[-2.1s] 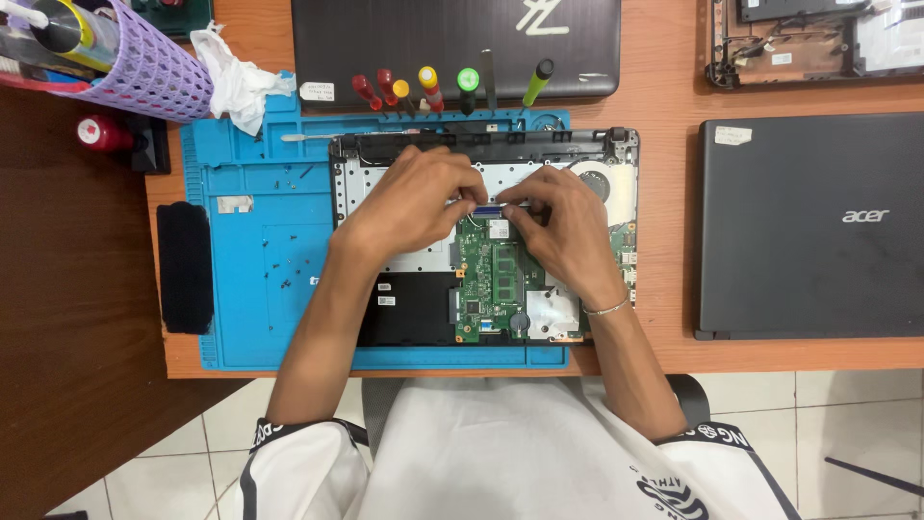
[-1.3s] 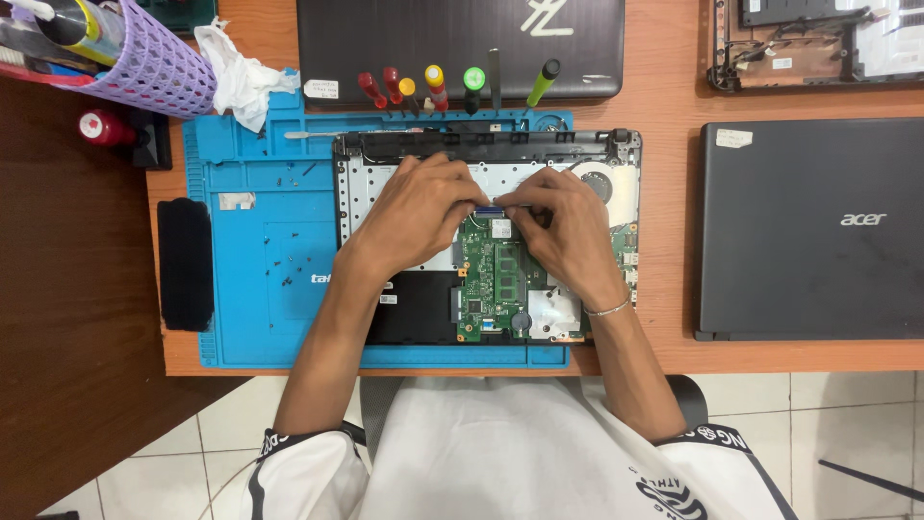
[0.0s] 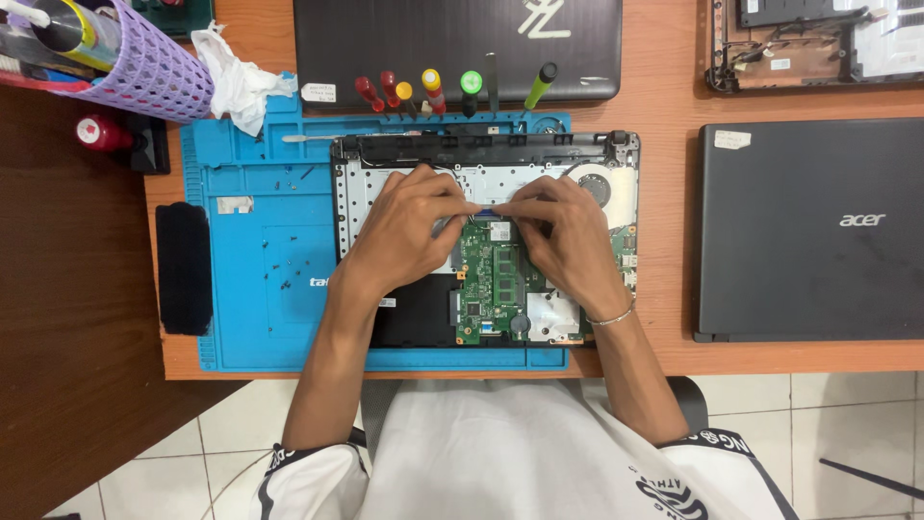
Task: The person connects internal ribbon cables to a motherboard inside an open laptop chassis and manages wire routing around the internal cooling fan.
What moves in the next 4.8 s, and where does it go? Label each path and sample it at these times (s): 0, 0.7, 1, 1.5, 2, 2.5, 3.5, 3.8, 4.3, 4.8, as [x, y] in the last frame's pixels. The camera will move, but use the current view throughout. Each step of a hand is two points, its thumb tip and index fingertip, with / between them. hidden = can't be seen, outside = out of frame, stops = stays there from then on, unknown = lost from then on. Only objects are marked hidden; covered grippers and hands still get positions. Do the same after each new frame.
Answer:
left hand: [460, 222]/[475, 213] [459, 226]/[467, 220] [460, 224]/[468, 218] [462, 218]/[464, 214] [459, 214]/[465, 209] [460, 215]/[468, 210] [459, 213]/[465, 206] [457, 212]/[461, 200] stops
right hand: [519, 219]/[500, 208] [515, 225]/[511, 213] [514, 227]/[508, 215] [514, 224]/[510, 216] [512, 224]/[506, 193] [515, 228]/[497, 180] [514, 225]/[498, 172] [514, 225]/[500, 172] [516, 228]/[496, 175] [519, 227]/[504, 168]

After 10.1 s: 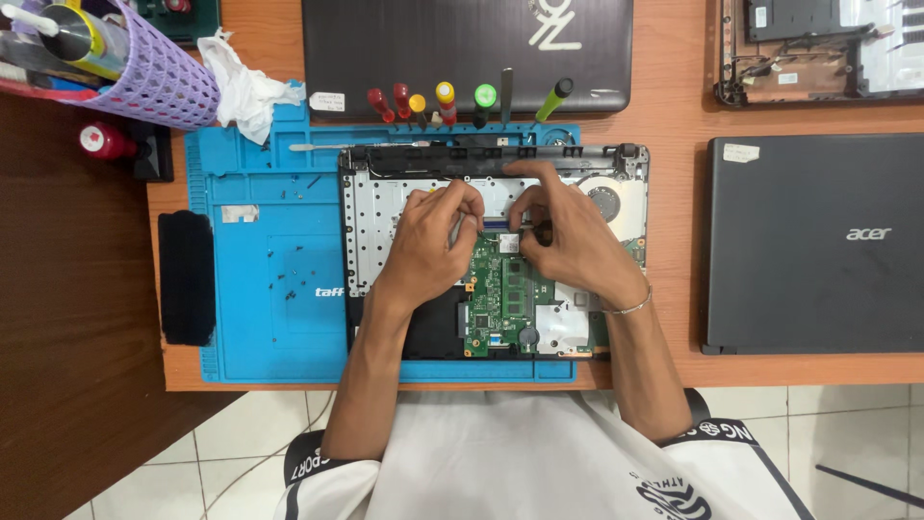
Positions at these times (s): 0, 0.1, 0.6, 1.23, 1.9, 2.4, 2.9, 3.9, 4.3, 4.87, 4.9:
left hand: [470, 219]/[475, 217] [470, 220]/[474, 217] [462, 210]/[464, 203] [441, 204]/[453, 202] [460, 226]/[471, 217] [468, 246]/[467, 238] [473, 248]/[472, 236] [453, 226]/[454, 217] [468, 245]/[475, 233] stops
right hand: [532, 240]/[511, 170] [533, 240]/[512, 170] [537, 241]/[512, 172] [507, 255]/[505, 238] [499, 260]/[502, 244] [499, 258]/[498, 232] [499, 255]/[498, 235] [501, 250]/[499, 238] [501, 250]/[500, 238] [501, 241]/[498, 231] [501, 240]/[497, 230]

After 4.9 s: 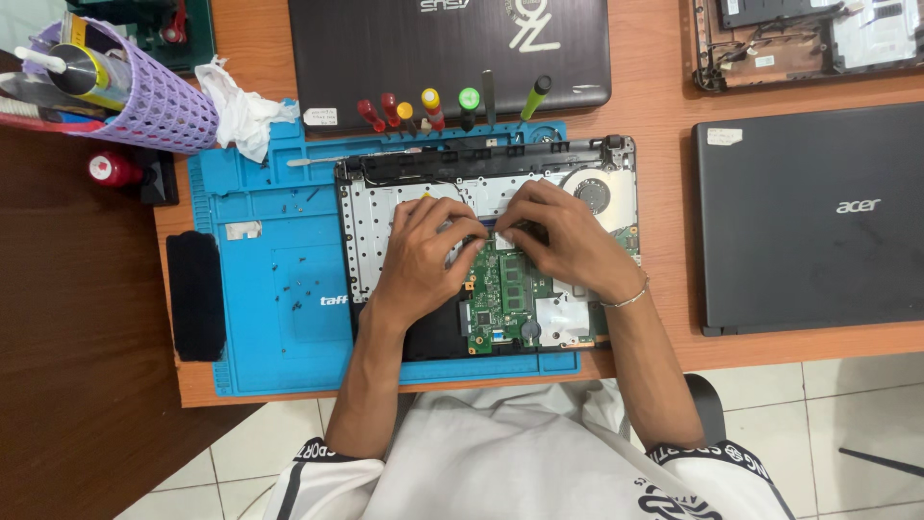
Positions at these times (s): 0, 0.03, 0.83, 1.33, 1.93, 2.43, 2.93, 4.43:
right hand: [504, 238]/[501, 229] [504, 237]/[500, 227] [507, 237]/[502, 228] [508, 239]/[502, 228] [508, 238]/[500, 227] [508, 239]/[502, 226] [514, 234]/[506, 222] [523, 230]/[511, 221]

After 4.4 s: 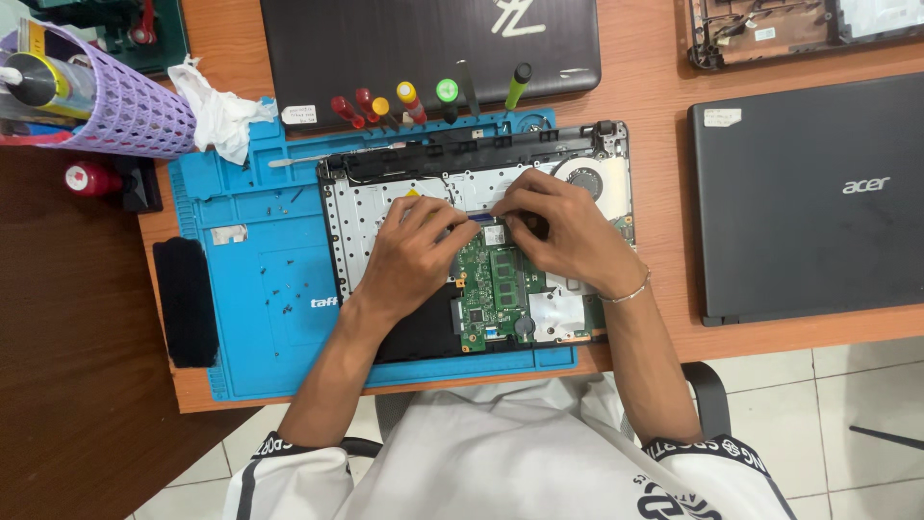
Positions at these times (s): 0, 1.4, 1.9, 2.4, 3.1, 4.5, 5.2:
left hand: [453, 236]/[470, 227] [459, 245]/[461, 230] [449, 235]/[448, 230] [466, 244]/[466, 236] [460, 242]/[468, 237] [465, 241]/[466, 229] [459, 254]/[456, 244]
right hand: [512, 223]/[499, 214] [506, 234]/[488, 225] [514, 244]/[487, 234] [527, 233]/[498, 218] stops

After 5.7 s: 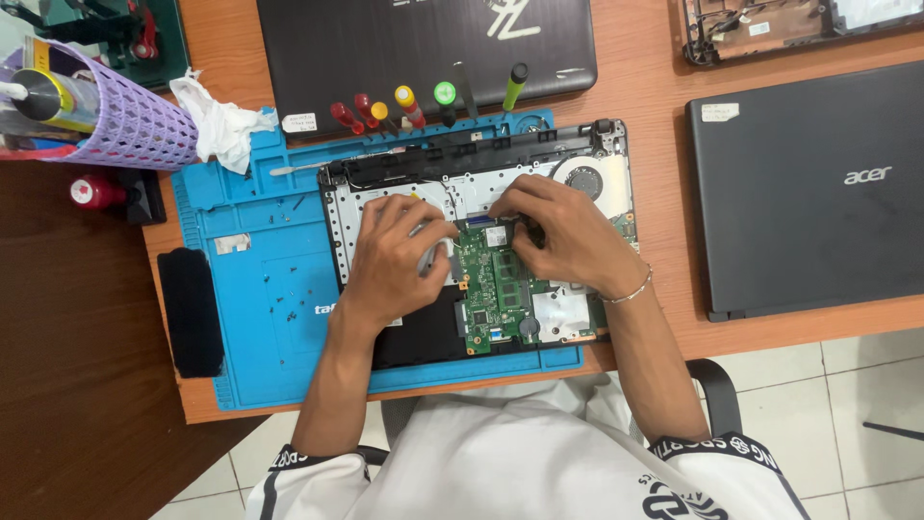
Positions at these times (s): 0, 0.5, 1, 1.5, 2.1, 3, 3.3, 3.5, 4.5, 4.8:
thin black and white antenna wires: [462, 228] [462, 229] [463, 231] [467, 228] [479, 230] stops
left hand: [439, 249]/[450, 238] [443, 252]/[451, 242] [440, 257]/[452, 246] [454, 244]/[457, 238] [449, 241]/[472, 235] [450, 246]/[474, 237] [450, 247]/[476, 238] [451, 248]/[477, 239] [461, 247]/[482, 238] [460, 249]/[478, 239]

